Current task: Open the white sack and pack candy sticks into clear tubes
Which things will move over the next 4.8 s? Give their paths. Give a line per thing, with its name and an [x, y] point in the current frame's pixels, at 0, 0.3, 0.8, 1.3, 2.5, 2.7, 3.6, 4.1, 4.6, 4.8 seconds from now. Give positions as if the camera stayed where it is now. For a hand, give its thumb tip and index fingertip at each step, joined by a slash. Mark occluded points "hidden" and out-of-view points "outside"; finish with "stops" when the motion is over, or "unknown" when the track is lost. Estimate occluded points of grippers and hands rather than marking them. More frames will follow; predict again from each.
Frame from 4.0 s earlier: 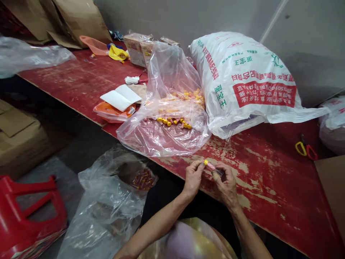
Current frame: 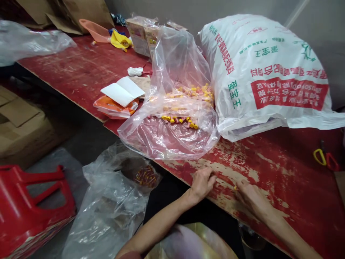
pink candy stick with yellow cap: [236, 189] [235, 186] [162, 179] hidden hidden hidden hidden hidden hidden hidden
pink candy stick with yellow cap: hidden hidden hidden hidden [216, 167] [224, 180] [247, 197] [260, 207] [255, 206] [254, 205]
clear plastic tube: hidden hidden hidden hidden [222, 172] [228, 184] [252, 200] [265, 209] [261, 208] [259, 208]
left hand: [213, 177]/[214, 180] [214, 169]/[217, 170] [162, 178]/[160, 173] [168, 130]/[169, 131] [217, 167]/[217, 163] [222, 179]/[228, 187] [222, 181]/[229, 178] [219, 182]/[227, 179] [220, 181]/[228, 178] [223, 185]/[228, 179]
right hand: [237, 189]/[237, 192] [234, 186]/[234, 189] [242, 141]/[239, 138] [239, 127]/[242, 127] [220, 174]/[217, 167] [223, 183]/[219, 180] [257, 200]/[257, 202] [260, 195]/[265, 209] [251, 201]/[251, 205] [255, 195]/[254, 205]

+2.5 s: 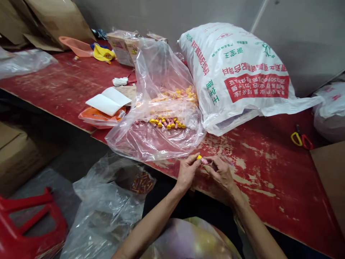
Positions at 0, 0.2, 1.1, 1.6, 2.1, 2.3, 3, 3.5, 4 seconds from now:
pink candy stick with yellow cap: [202, 160] [210, 170] [235, 184] [247, 191] [244, 191] [242, 190] [177, 184] hidden hidden
clear plastic tube: [209, 163] [215, 173] [239, 185] [252, 192] [248, 192] [246, 192] [183, 184] hidden hidden
left hand: [203, 159]/[204, 156] [208, 169]/[215, 176] [211, 173]/[217, 169] [209, 174]/[215, 170] [210, 173]/[216, 169] [212, 176]/[217, 170] [177, 187]/[176, 180] [135, 180]/[131, 175] [217, 187]/[222, 181]
right hand: [206, 165]/[204, 160] [210, 173]/[208, 171] [245, 185]/[247, 188] [246, 180]/[252, 192] [240, 187]/[241, 191] [242, 181]/[243, 191] [224, 174]/[219, 174] [211, 171]/[205, 173] [225, 177]/[209, 180]

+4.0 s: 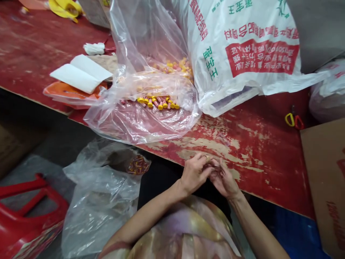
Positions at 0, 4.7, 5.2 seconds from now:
left hand: [211, 166]/[216, 160] [125, 216]/[129, 212] [155, 122]/[153, 120]
right hand: [219, 156]/[203, 160] [208, 158]/[208, 155] [214, 161]/[210, 160]

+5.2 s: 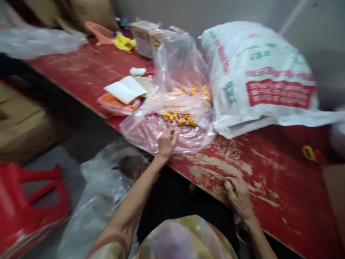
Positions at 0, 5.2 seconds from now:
left hand: [176, 135]/[175, 133] [211, 174]/[215, 175]

